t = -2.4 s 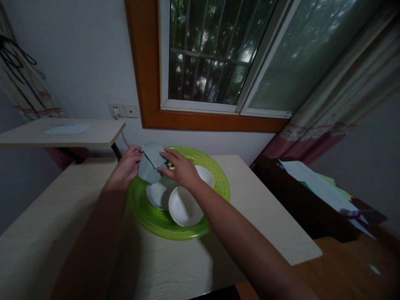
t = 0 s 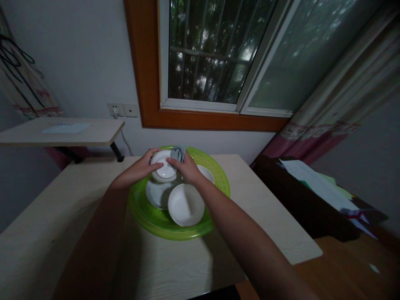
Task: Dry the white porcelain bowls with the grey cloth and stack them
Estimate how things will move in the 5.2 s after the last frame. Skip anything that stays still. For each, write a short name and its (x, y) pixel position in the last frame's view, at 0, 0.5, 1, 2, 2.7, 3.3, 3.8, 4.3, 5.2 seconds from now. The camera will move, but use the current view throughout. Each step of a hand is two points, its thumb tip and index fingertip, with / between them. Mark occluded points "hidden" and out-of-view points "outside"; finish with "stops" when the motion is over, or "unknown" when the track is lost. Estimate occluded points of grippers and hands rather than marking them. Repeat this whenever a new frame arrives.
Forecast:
grey cloth: (177, 155) (176, 155) (176, 154) (176, 154) (177, 154) (177, 161) (167, 167) (161, 166) (159, 160)
white bowl with pink flower: (164, 166) (164, 166) (164, 166) (164, 166) (164, 166) (160, 162) (158, 163) (156, 160) (154, 160)
left hand: (163, 166)/(163, 151) (162, 167)/(163, 151) (163, 167)/(162, 152) (162, 167)/(162, 152) (161, 164)/(161, 150) (157, 160)/(156, 147) (158, 161)/(157, 148) (155, 156)/(153, 147) (153, 155)/(152, 145)
right hand: (168, 159)/(174, 153) (167, 160)/(174, 154) (167, 160)/(173, 154) (167, 160)/(174, 154) (167, 158)/(175, 153) (173, 153)/(173, 152) (169, 160)/(171, 158) (163, 166)/(160, 163) (158, 176)/(161, 150)

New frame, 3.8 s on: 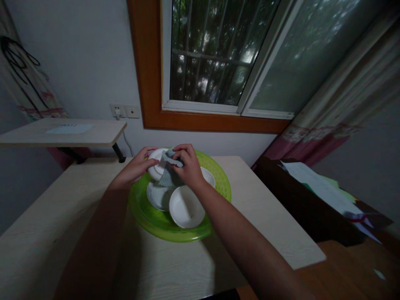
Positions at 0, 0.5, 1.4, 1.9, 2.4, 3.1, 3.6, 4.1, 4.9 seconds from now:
grey cloth: (169, 168) (162, 167) (161, 162) (162, 160) (161, 162) (160, 165) (161, 167) (163, 168) (159, 164)
white bowl with pink flower: (159, 164) (157, 162) (156, 161) stops
left hand: (159, 162)/(159, 149) (157, 158)/(155, 148) (155, 156)/(154, 146) (149, 155)/(149, 142) stops
right hand: (171, 161)/(173, 160) (164, 167)/(162, 164) (160, 178)/(163, 152) (160, 174)/(165, 149) (165, 165)/(159, 156) (166, 163)/(162, 153) (166, 166)/(161, 162) (170, 162)/(169, 166) (165, 166)/(160, 161)

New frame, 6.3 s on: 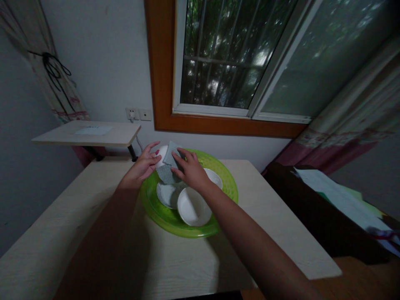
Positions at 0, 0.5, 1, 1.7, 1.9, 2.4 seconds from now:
grey cloth: (169, 163) (174, 160) (190, 170) (207, 177) (207, 179) (209, 184)
white bowl with pink flower: (165, 159) (168, 159) (167, 166) (175, 177) (176, 181) (174, 183)
left hand: (162, 158)/(159, 142) (163, 155)/(160, 140) (166, 163)/(161, 146) (173, 186)/(181, 166) (173, 188)/(179, 179) (173, 192)/(173, 192)
right hand: (173, 170)/(172, 154) (180, 170)/(171, 160) (198, 176)/(190, 170) (216, 177)/(206, 171) (215, 177)/(207, 170) (211, 176)/(209, 174)

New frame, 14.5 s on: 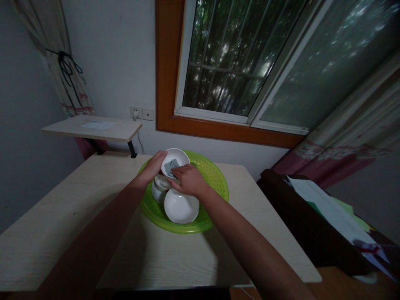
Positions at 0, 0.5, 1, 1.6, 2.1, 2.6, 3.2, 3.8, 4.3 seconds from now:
right hand: (169, 181)/(172, 175) (167, 187)/(166, 168) (174, 177)/(177, 174) (170, 176)/(174, 173) (170, 177)/(177, 176) (166, 187)/(165, 169) (175, 174)/(177, 168) (174, 178)/(171, 172) (167, 186)/(167, 174)

